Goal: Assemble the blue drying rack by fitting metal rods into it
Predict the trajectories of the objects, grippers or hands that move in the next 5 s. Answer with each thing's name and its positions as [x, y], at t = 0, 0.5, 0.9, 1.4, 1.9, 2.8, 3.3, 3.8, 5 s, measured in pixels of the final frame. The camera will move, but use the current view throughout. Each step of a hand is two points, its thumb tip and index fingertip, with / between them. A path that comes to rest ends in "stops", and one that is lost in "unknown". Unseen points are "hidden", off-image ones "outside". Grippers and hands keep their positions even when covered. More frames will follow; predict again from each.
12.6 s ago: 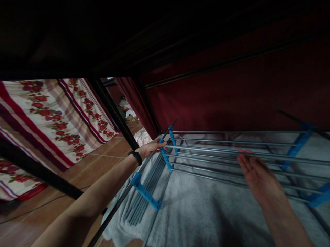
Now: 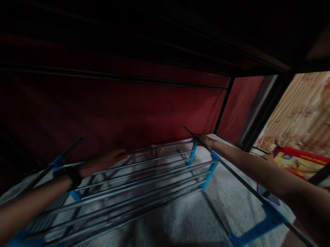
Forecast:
blue and metal drying rack: [152, 184] [152, 185] [152, 184] [151, 185] [152, 184] [151, 184] [147, 187] [146, 189] [145, 193]
right hand: [193, 133]/[192, 139] [191, 136]/[190, 138] [191, 136]/[189, 138] [191, 136]/[189, 139] [189, 136]/[189, 139] [188, 140]/[188, 139] [190, 140]/[189, 139] [193, 138]/[191, 138] [199, 139]/[199, 140]

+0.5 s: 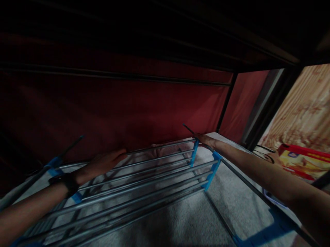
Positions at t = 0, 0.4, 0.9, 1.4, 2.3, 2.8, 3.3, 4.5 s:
blue and metal drying rack: [154, 185] [154, 185] [153, 185] [153, 185] [153, 185] [149, 188] [148, 190] [145, 195]
right hand: [193, 135]/[191, 137] [193, 135]/[191, 138] [193, 135]/[191, 138] [191, 135]/[190, 138] [190, 139]/[190, 138] [192, 139]/[191, 138] [195, 137]/[193, 137] [201, 138]/[202, 139]

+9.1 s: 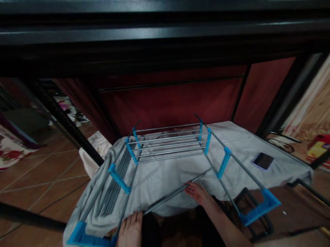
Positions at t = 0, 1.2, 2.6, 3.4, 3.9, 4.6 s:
blue and metal drying rack: [170, 148] [172, 146] [170, 140] stops
gray metal rod: [178, 191] [173, 180] [173, 180] [171, 181] [167, 167] [176, 178]
left hand: [132, 224]/[141, 211] [124, 163]/[118, 156] [123, 150]/[124, 149] [160, 190]/[167, 184] [156, 177]/[163, 171] [155, 158]/[156, 159]
right hand: [189, 183]/[188, 184] [209, 137]/[213, 136] [207, 130]/[207, 130] [196, 179]/[197, 178] [188, 168]/[187, 168] [180, 167]/[179, 166]

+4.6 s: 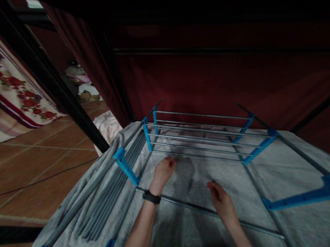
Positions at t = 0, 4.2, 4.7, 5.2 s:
gray metal rod: [201, 209] [201, 209] [196, 205] [199, 190]
right hand: [211, 192]/[207, 188] [177, 156]/[177, 153] [219, 200]/[215, 195] [226, 204]/[221, 199]

